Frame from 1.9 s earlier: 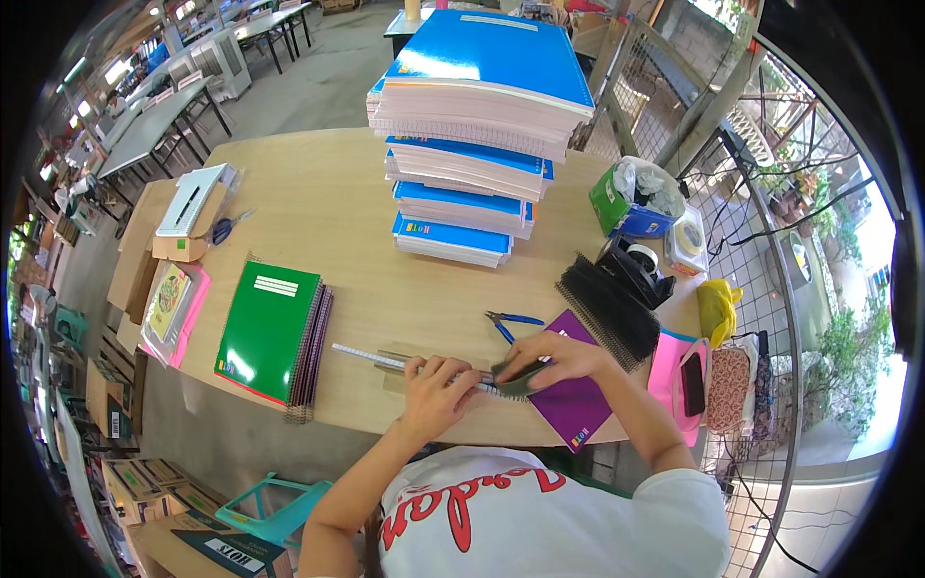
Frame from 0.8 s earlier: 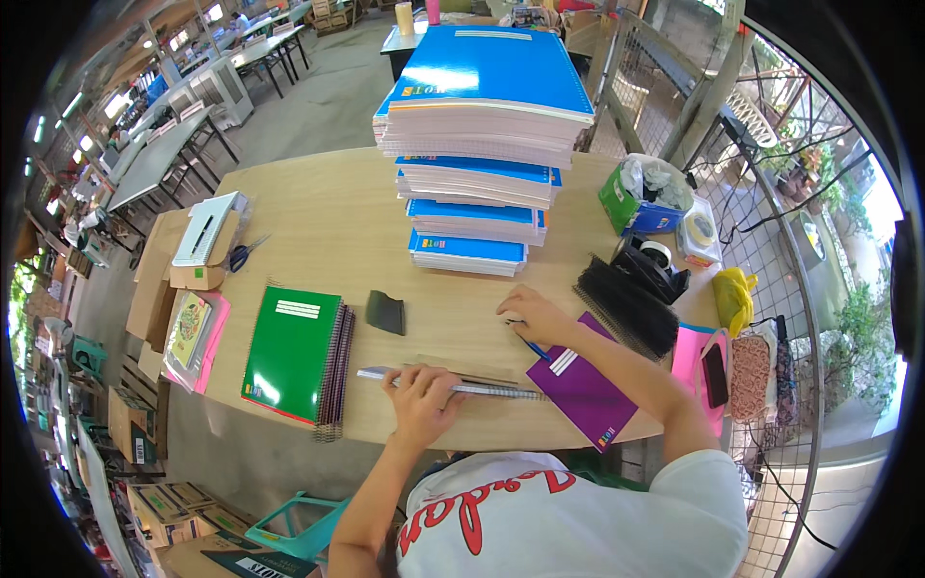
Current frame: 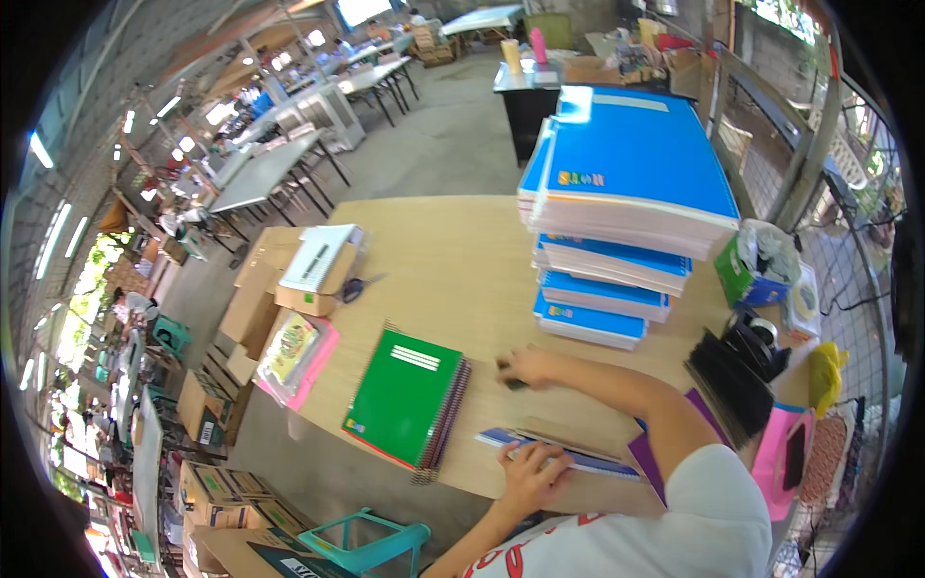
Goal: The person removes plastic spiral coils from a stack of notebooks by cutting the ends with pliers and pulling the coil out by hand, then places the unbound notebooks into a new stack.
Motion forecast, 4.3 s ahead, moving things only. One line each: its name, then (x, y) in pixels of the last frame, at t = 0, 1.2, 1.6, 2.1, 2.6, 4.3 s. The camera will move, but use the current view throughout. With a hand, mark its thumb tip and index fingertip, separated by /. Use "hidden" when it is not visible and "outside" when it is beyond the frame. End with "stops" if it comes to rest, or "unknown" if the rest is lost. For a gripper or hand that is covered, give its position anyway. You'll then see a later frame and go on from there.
blue-handled pliers: hidden (663, 411) (663, 411) (663, 411) (663, 411) (623, 398)
dark green rubber pad: (512, 374) (617, 445) (613, 428) (582, 449) (562, 428) (554, 402)
left hand: (566, 471)/(563, 464) (555, 462)/(550, 454) (541, 457)/(536, 443) (532, 449)/(514, 434) (530, 451)/(510, 434) (491, 438)/(487, 424)
right hand: (528, 395)/(488, 383) (624, 460)/(598, 443) (610, 453)/(588, 438) (588, 450)/(567, 438) (564, 446)/(543, 436) (633, 422)/(644, 389)

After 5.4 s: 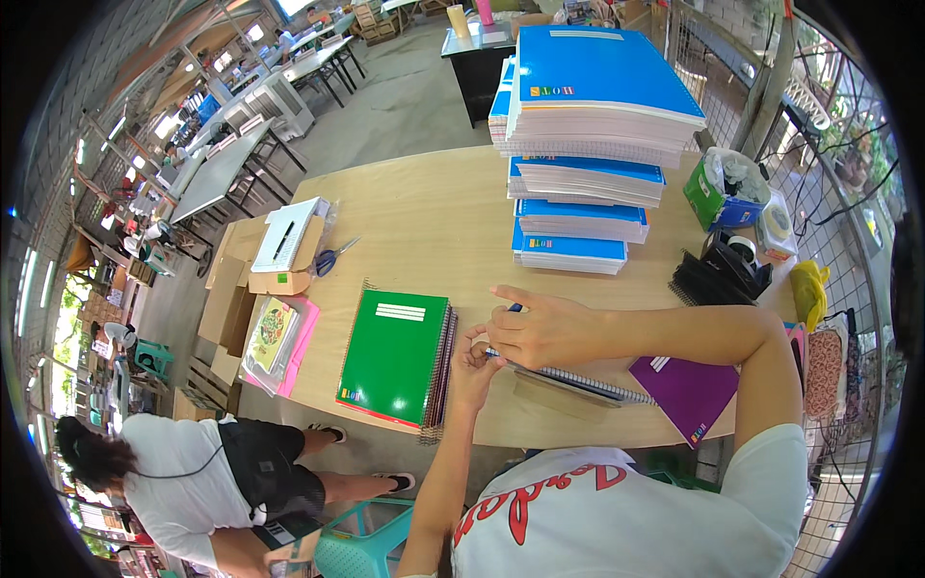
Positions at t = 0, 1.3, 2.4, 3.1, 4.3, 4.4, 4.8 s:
dark blue spiral notebook: (556, 379) (554, 318) (355, 346) hidden hidden hidden hidden
purple spiral notebook: (685, 393) (686, 384) (394, 354) stops
light blue notebook: (600, 69) (600, 69) (600, 69) (600, 69) (596, 71) (609, 70) (678, 181)
blue-handled pliers: (503, 327) (618, 321) stops
left hand: (508, 359)/(486, 326) (475, 307)/(471, 293) (351, 342)/(351, 326) (337, 366)/(326, 349) (652, 138)/(657, 114) (652, 130)/(661, 108) (705, 278)/(724, 256)
right hand: (515, 350)/(515, 346) (706, 366)/(721, 347) (443, 346)/(455, 318) (421, 293)/(434, 273) (613, 379)/(609, 337) (631, 355)/(633, 314) (750, 236)/(730, 203)

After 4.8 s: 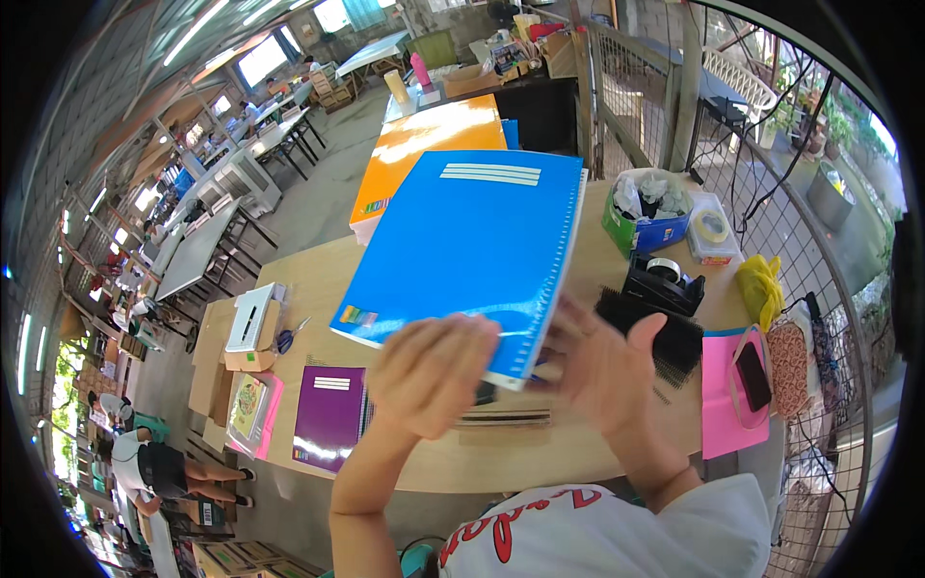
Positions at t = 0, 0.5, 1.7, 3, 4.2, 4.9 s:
light blue notebook: (465, 257) (506, 346) (489, 403) (477, 411) stops
dark green rubber pad: (486, 393) (486, 393) (486, 393) (486, 393) (479, 382) (572, 402)
black spiral coil: hidden hidden hidden (599, 394) (585, 429) (592, 423)
left hand: (477, 348)/(492, 326) (423, 331)/(409, 279) (461, 435)/(437, 400) (541, 414)/(542, 406) (557, 434)/(555, 425) (535, 430)/(524, 422)
right hand: (590, 281)/(586, 245) (611, 366)/(594, 313) (536, 425)/(539, 407) (577, 408)/(565, 401) (489, 403)/(465, 381) (577, 412)/(555, 407)

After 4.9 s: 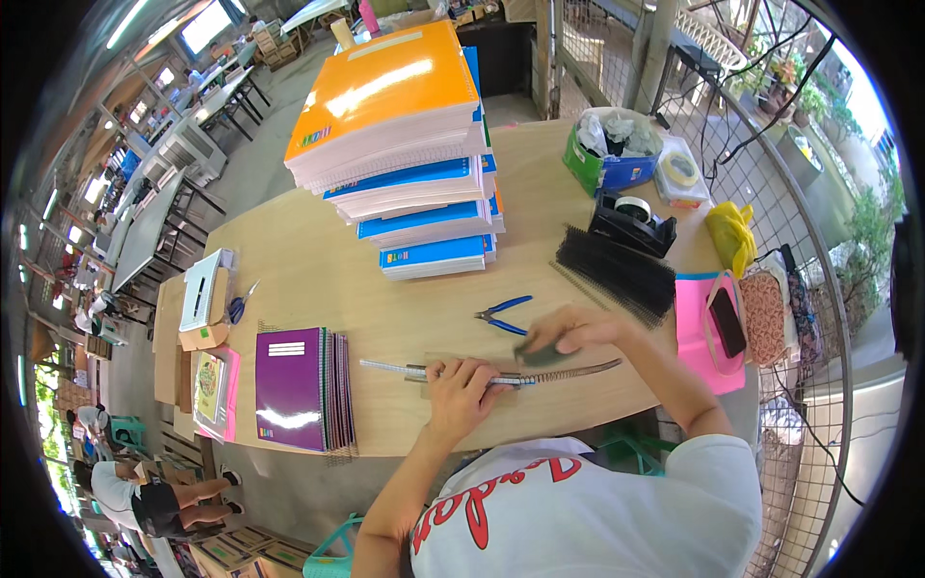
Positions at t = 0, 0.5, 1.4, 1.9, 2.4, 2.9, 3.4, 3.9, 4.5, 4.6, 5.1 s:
light blue notebook: (441, 373) (441, 376) (450, 379) (452, 377) (455, 378) (457, 377) (464, 372) (462, 376) (464, 373) stops
blue-handled pliers: (500, 315) (500, 315) (500, 315) (500, 315) (500, 315) (500, 315) (500, 315) (500, 315) (512, 310) (518, 307) (527, 299)
dark green rubber pad: (543, 351) (517, 344) (486, 367) (466, 339) (443, 361) (434, 345) (413, 343) (390, 354) (434, 335) stops
black spiral coil: (567, 373) (560, 378) (527, 380) (523, 376) (511, 381) (500, 382) (484, 364) (471, 370) (469, 371) (470, 368) (468, 361)
left hand: (505, 385)/(492, 377) (504, 387)/(485, 357) (478, 385)/(447, 364) (436, 378)/(397, 365) (438, 378)/(397, 366) (438, 377)/(398, 365) (388, 365)/(373, 355) (390, 369)/(360, 347) (389, 368)/(382, 355) (390, 366)/(382, 353) (390, 358)/(379, 338)
right hand: (551, 362)/(524, 359) (526, 363)/(509, 356) (493, 368)/(477, 356) (469, 360)/(456, 350) (453, 368)/(435, 355) (444, 361)/(434, 344) (419, 346)/(416, 342) (396, 351)/(395, 348) (531, 331)/(529, 298) (534, 324)/(533, 292) (536, 315)/(541, 286)

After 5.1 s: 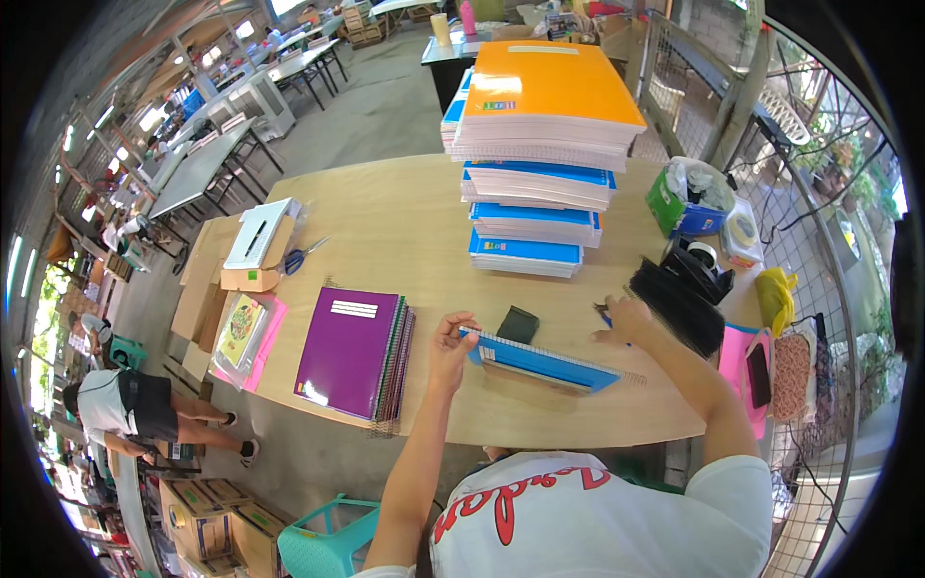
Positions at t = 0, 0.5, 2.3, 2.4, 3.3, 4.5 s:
light blue notebook: (541, 363) (541, 364) (336, 340) (339, 343) (354, 346) (354, 346)
orange notebook: (552, 82) (552, 82) (552, 82) (552, 82) (552, 82) (593, 51)
blue-handled pliers: (606, 314) (541, 299) (654, 306) (651, 307) (639, 359) (639, 359)
left hand: (478, 336)/(469, 316) (478, 335)/(469, 313) (274, 333)/(273, 320) (284, 334)/(282, 322) (356, 254)/(337, 224) (594, 74)/(628, 49)
right hand: (605, 332)/(614, 306) (555, 311)/(542, 289) (639, 312)/(646, 298) (633, 317)/(640, 303) (574, 381)/(577, 352) (632, 314)/(646, 274)

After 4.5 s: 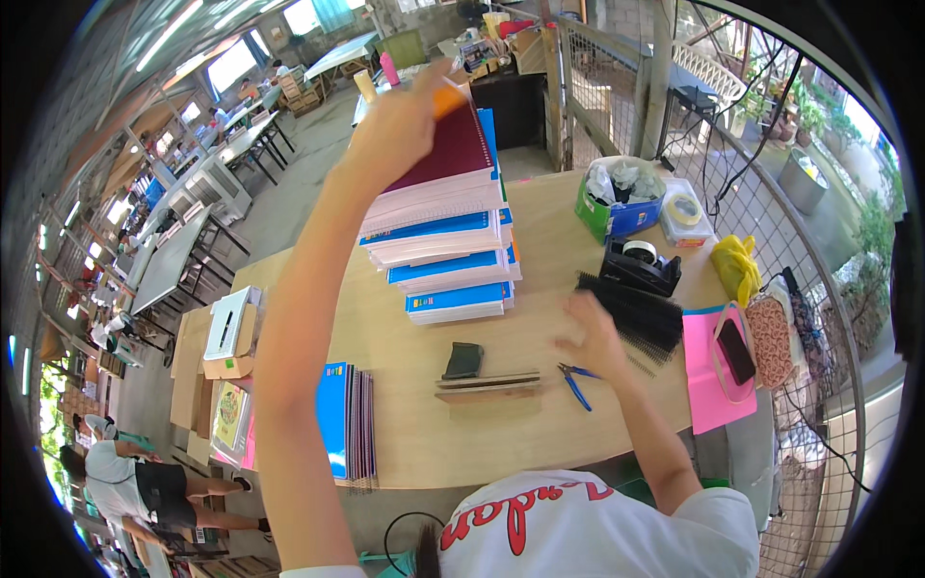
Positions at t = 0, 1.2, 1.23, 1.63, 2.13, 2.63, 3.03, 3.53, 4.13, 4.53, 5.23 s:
orange notebook: (445, 98) (436, 347) (433, 343) (431, 370) (452, 376) (480, 385) (460, 385) stops
black spiral coil: hidden hidden hidden hidden hidden hidden (612, 339) (604, 363) (577, 368) (564, 374) (590, 368)
left hand: (435, 129)/(462, 90) (389, 378)/(376, 356) (392, 376)/(379, 356) (401, 385)/(391, 375) (423, 388)/(412, 378) (447, 408)/(412, 380) (521, 385)/(526, 367) (526, 381)/(533, 369) (521, 380)/(527, 372) stops
right hand: (558, 340)/(561, 298) (501, 364)/(496, 357) (497, 358)/(495, 351) (483, 365)/(481, 357) (510, 369)/(499, 359) (524, 397)/(526, 373) (577, 339)/(586, 322) (582, 367)/(565, 354) (561, 376)/(549, 369) (557, 380)/(555, 372) (553, 384)/(550, 378)

